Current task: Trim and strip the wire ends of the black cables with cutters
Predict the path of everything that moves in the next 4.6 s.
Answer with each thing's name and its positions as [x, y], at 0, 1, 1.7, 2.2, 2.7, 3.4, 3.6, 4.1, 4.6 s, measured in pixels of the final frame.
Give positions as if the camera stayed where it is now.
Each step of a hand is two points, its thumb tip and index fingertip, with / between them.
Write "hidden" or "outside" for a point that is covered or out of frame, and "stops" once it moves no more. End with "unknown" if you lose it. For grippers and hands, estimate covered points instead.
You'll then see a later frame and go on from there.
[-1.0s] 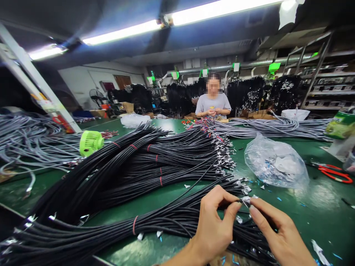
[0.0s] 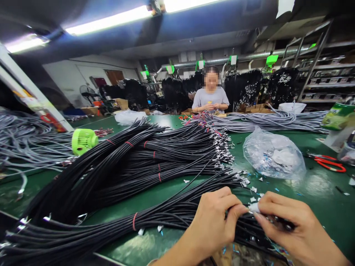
small black snips: [281, 222] [280, 238] [277, 226] [278, 219] [283, 206] [277, 243] [270, 212] [258, 209] [273, 214]
black cable with exposed wire ends: [229, 213] [245, 231] [232, 219] [245, 206] [234, 199] [241, 215] [238, 200] [237, 203] [231, 204]
left hand: [242, 206]/[244, 220] [246, 220]/[243, 234] [248, 219]/[248, 234] [240, 207]/[244, 216] [240, 200]/[246, 204] [240, 195]/[241, 217] [244, 192]/[235, 214] [241, 197]/[230, 217] [252, 202]/[243, 220]
right hand: [259, 219]/[260, 229] [266, 236]/[270, 250] [259, 227]/[264, 235] [249, 213]/[260, 225] [258, 197]/[260, 201] [256, 222]/[251, 222] [252, 211]/[254, 199] [253, 209]/[251, 198] [257, 213]/[257, 202]

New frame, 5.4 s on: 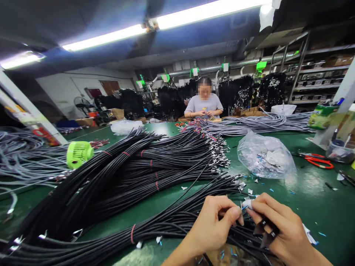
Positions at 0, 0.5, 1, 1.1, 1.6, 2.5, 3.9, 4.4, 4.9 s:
small black snips: [266, 231] [270, 216] [270, 220] [269, 221] [271, 212] [269, 221] [266, 219] stops
black cable with exposed wire ends: [224, 214] [227, 213] [228, 215] [228, 215] [227, 212] [226, 210] [221, 207] [222, 207] [224, 206]
left hand: [241, 209]/[244, 228] [241, 209]/[249, 202] [241, 210]/[251, 218] [242, 211]/[250, 224] [243, 207]/[243, 197] [237, 205]/[240, 214] [237, 205]/[242, 206] [237, 207]/[243, 208] [237, 207]/[238, 205]
right hand: [258, 215]/[246, 209] [252, 211]/[249, 216] [250, 212]/[246, 216] [249, 210]/[249, 221] [249, 207]/[245, 208] [251, 213]/[247, 220] [247, 211]/[239, 202] [245, 210]/[238, 202] [246, 209]/[240, 200]

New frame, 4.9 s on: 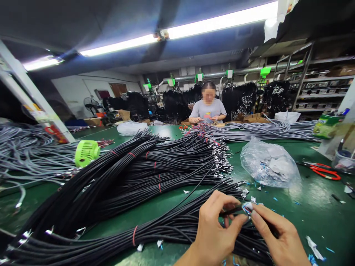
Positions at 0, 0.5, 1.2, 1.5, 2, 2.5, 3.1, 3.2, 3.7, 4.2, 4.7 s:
small black snips: [271, 228] [272, 231] [270, 214] [265, 211] [267, 211] [279, 217] [272, 215] [270, 214] [296, 197] [277, 223] [278, 223]
black cable with exposed wire ends: [227, 212] [224, 214] [230, 220] [230, 217] [229, 220] [229, 219] [231, 221] [233, 223] [228, 217] [228, 220] [229, 220]
left hand: [240, 213]/[242, 211] [240, 203]/[234, 229] [248, 223]/[250, 233] [246, 218]/[246, 224] [247, 213]/[238, 237] [243, 209]/[236, 237] [246, 216]/[241, 242] [245, 213]/[241, 240] [243, 208]/[235, 236] [244, 211]/[242, 239] [245, 212]/[244, 238]
right hand: [250, 216]/[244, 207] [253, 220]/[245, 209] [250, 218]/[253, 225] [247, 215]/[250, 219] [249, 216]/[250, 224] [258, 208]/[263, 209] [250, 213]/[259, 223] [250, 209]/[258, 219] [274, 191]/[274, 190] [252, 214]/[254, 228] [253, 215]/[257, 229]

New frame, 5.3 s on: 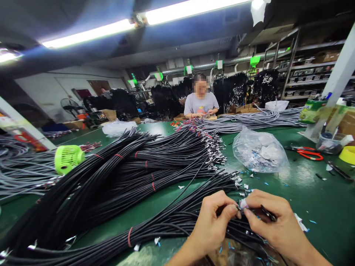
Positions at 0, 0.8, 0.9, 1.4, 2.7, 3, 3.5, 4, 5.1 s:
small black snips: [266, 214] [267, 201] [266, 199] [261, 209] [262, 215] [259, 206] [263, 215] [266, 215] [262, 220]
black cable with exposed wire ends: [223, 210] [223, 208] [223, 208] [223, 202] [217, 211] [221, 214] [222, 221] [223, 216] [222, 209]
left hand: [238, 204]/[240, 219] [237, 207]/[239, 212] [238, 207]/[239, 208] [233, 201]/[235, 200] [232, 203]/[235, 209] [236, 211]/[236, 218] [240, 215]/[235, 230] [239, 213]/[240, 218] [237, 207]/[239, 216]
right hand: [245, 208]/[243, 217] [242, 202]/[244, 213] [242, 201]/[243, 213] [244, 202]/[236, 191] [241, 207]/[232, 201] [242, 208]/[238, 206] [244, 210]/[246, 221] [243, 208]/[247, 218] [246, 215]/[244, 216]

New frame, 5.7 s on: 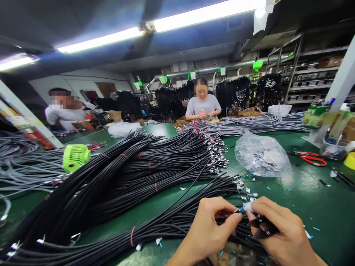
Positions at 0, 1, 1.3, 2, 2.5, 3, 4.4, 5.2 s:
small black snips: [265, 225] [263, 228] [262, 231] [280, 219] [268, 221] [266, 225] [267, 235] [267, 216]
black cable with exposed wire ends: [225, 216] [223, 214] [222, 215] [223, 218] [224, 218] [222, 214] [225, 221] [225, 229]
left hand: [240, 215]/[242, 221] [240, 212]/[240, 217] [239, 212]/[240, 215] [237, 208]/[238, 233] [242, 211]/[243, 236] [239, 209]/[241, 218] [242, 227]/[236, 239] [254, 241]/[239, 245]
right hand: [254, 217]/[249, 216] [263, 223]/[243, 210] [262, 224]/[244, 209] [254, 211]/[253, 216] [247, 213]/[245, 218] [248, 217]/[246, 218] [250, 225]/[243, 232] [247, 213]/[251, 229]

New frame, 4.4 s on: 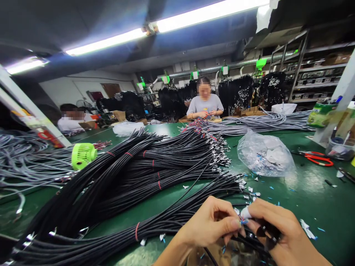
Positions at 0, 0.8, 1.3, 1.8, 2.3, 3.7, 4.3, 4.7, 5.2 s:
small black snips: [269, 233] [269, 215] [268, 228] [264, 211] [262, 215] [266, 216] [267, 220] [267, 208] [259, 195]
black cable with exposed wire ends: [227, 219] [228, 226] [227, 218] [231, 214] [230, 206] [232, 204] [219, 206] [227, 212] [229, 209]
left hand: [244, 224]/[239, 236] [256, 239]/[241, 243] [253, 223]/[240, 231] [236, 212]/[234, 224] [226, 206]/[231, 216] [228, 203]/[233, 206] [231, 198]/[235, 219] [237, 210]/[239, 216] [235, 204]/[241, 208]
right hand: [253, 223]/[246, 230] [249, 211]/[254, 227] [251, 223]/[251, 228] [242, 209]/[254, 230] [246, 208]/[239, 199] [245, 208]/[239, 200] [248, 210]/[240, 205] [245, 205]/[252, 212] [243, 200]/[246, 205]

